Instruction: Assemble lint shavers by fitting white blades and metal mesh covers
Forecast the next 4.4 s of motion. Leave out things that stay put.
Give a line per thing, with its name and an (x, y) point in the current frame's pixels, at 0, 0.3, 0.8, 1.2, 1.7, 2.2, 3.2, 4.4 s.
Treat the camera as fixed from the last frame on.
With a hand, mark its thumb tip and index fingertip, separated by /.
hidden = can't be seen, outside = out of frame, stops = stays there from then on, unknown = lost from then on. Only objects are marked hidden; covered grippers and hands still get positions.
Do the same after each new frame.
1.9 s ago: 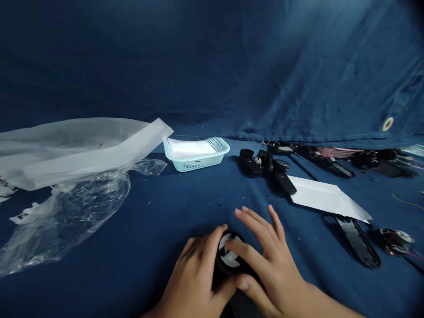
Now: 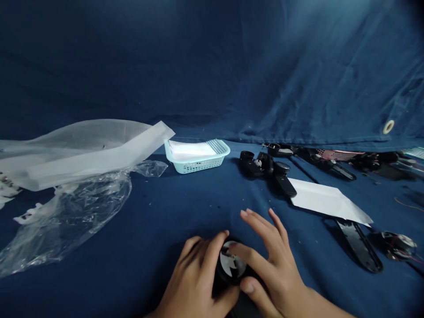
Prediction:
black lint shaver body: (240, 295) (241, 294) (239, 295) (240, 292) (240, 297) (211, 258) (228, 289) (231, 293)
white blade rotor: (233, 260) (232, 259) (232, 259) (231, 257) (232, 261) (206, 220) (222, 251) (220, 249)
left hand: (232, 277)/(229, 235) (231, 280)/(229, 236) (229, 279)/(229, 235) (230, 276)/(228, 236) (227, 279)/(229, 237) (201, 229)/(208, 191) (220, 274)/(217, 231) (220, 267)/(219, 232)
right hand: (246, 281)/(231, 250) (258, 288)/(241, 265) (246, 291)/(229, 252) (259, 279)/(241, 264) (263, 294)/(247, 260) (252, 246)/(248, 229) (223, 234)/(229, 215) (223, 242)/(220, 228)

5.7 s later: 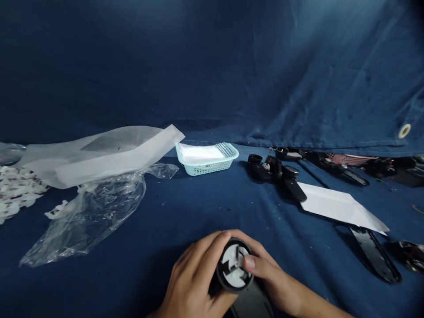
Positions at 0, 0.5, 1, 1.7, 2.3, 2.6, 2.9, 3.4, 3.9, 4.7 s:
black lint shaver body: (246, 299) (242, 295) (240, 287) (243, 287) (241, 288) (240, 288) (241, 289) stops
white blade rotor: (237, 266) (234, 260) (231, 249) stops
left hand: (226, 269)/(229, 236) (228, 270)/(230, 229) (227, 283)/(229, 222) (229, 281)/(229, 223) (225, 278)/(230, 224) (225, 277)/(231, 226) (225, 275)/(232, 225) (227, 277)/(231, 225) (228, 279)/(232, 227) (228, 279)/(233, 229)
right hand: (246, 259)/(227, 235) (248, 237)/(222, 232) (241, 249)/(228, 226) (243, 241)/(227, 228) (241, 253)/(227, 229) (238, 244)/(225, 229) (239, 242)/(225, 228) (236, 240)/(225, 230) (236, 240)/(227, 227) (234, 243)/(225, 228)

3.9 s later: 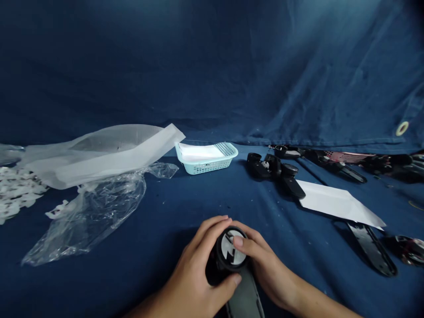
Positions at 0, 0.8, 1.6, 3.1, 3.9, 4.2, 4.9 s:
black lint shaver body: (243, 284) (244, 285) (243, 287) (233, 285) stops
left hand: (229, 274)/(232, 223) (229, 274)/(233, 226) (230, 274)/(233, 226) (224, 249)/(234, 233) stops
right hand: (236, 236)/(227, 224) (234, 239)/(225, 225) (236, 239)/(223, 229) (231, 244)/(218, 228) (231, 248)/(218, 228) stops

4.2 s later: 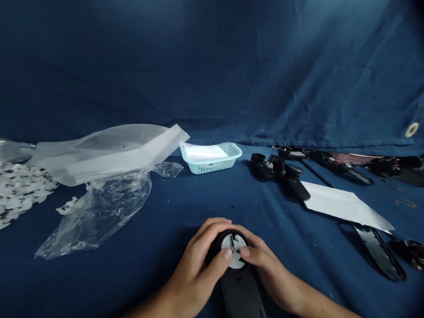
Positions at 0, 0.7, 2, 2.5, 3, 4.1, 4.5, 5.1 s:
black lint shaver body: (240, 283) (239, 282) (246, 283) (245, 282) (245, 282) (245, 282) (235, 272) (257, 258)
white blade rotor: (235, 251) (234, 250) (240, 246) (239, 246) (240, 246) (240, 246) (233, 229) (239, 212)
left hand: (230, 248)/(239, 231) (231, 248)/(240, 231) (243, 273)/(239, 225) (244, 273)/(239, 227) (244, 273)/(239, 227) (242, 270)/(238, 225) (230, 242)/(228, 213) (221, 227)/(217, 207)
right hand: (241, 247)/(227, 227) (239, 248)/(225, 228) (247, 239)/(229, 223) (249, 241)/(229, 224) (246, 238)/(228, 223) (251, 241)/(229, 222) (242, 257)/(232, 213) (249, 224)/(236, 222)

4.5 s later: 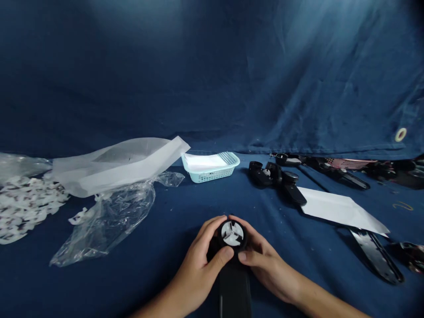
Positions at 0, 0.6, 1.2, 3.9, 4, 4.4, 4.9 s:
black lint shaver body: (235, 274) (255, 261) (259, 251) (257, 262) (258, 263) stops
white blade rotor: (232, 233) (238, 218) (241, 218) (241, 226) (241, 228) (242, 227) (246, 228)
round metal mesh cover: hidden hidden hidden hidden (187, 247) (217, 219) (233, 216)
left hand: (230, 245)/(228, 219) (221, 232)/(218, 213) (83, 196)/(81, 196) unknown
right hand: (240, 259)/(231, 219) (247, 229)/(235, 227) (251, 224)/(238, 224) (255, 250)/(237, 225) (256, 251)/(237, 226) (255, 247)/(238, 225) (257, 246)/(237, 218)

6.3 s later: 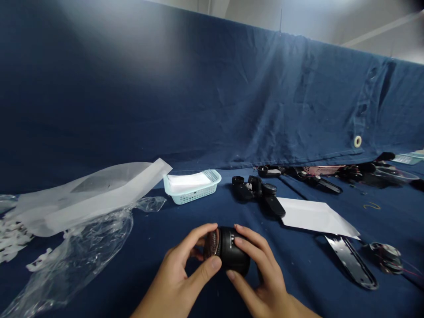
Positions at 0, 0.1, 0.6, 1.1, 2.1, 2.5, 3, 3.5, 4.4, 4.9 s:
black lint shaver body: (235, 254) (234, 254) (234, 258) (233, 266) (240, 281) (242, 283) (239, 283) (237, 287) (230, 295) (242, 308)
round metal mesh cover: (213, 245) (214, 245) (216, 250) (214, 256) (215, 255) (216, 253) (215, 253) (215, 257) (211, 265) (219, 296)
left hand: (218, 255)/(217, 228) (217, 253)/(216, 229) (218, 257)/(221, 227) (222, 262)/(223, 240) (220, 285)/(219, 224) (223, 274)/(216, 225) (218, 278)/(220, 228) (218, 275)/(220, 228) (219, 281)/(226, 249) outside/(240, 263)
right hand: (233, 271)/(237, 241) (233, 272)/(238, 244) (236, 276)/(236, 257) (238, 281)/(231, 266) (233, 250)/(224, 235) (233, 248)/(225, 234) (230, 249)/(224, 236) (232, 245)/(223, 236) (233, 253)/(219, 244) (214, 283)/(201, 277)

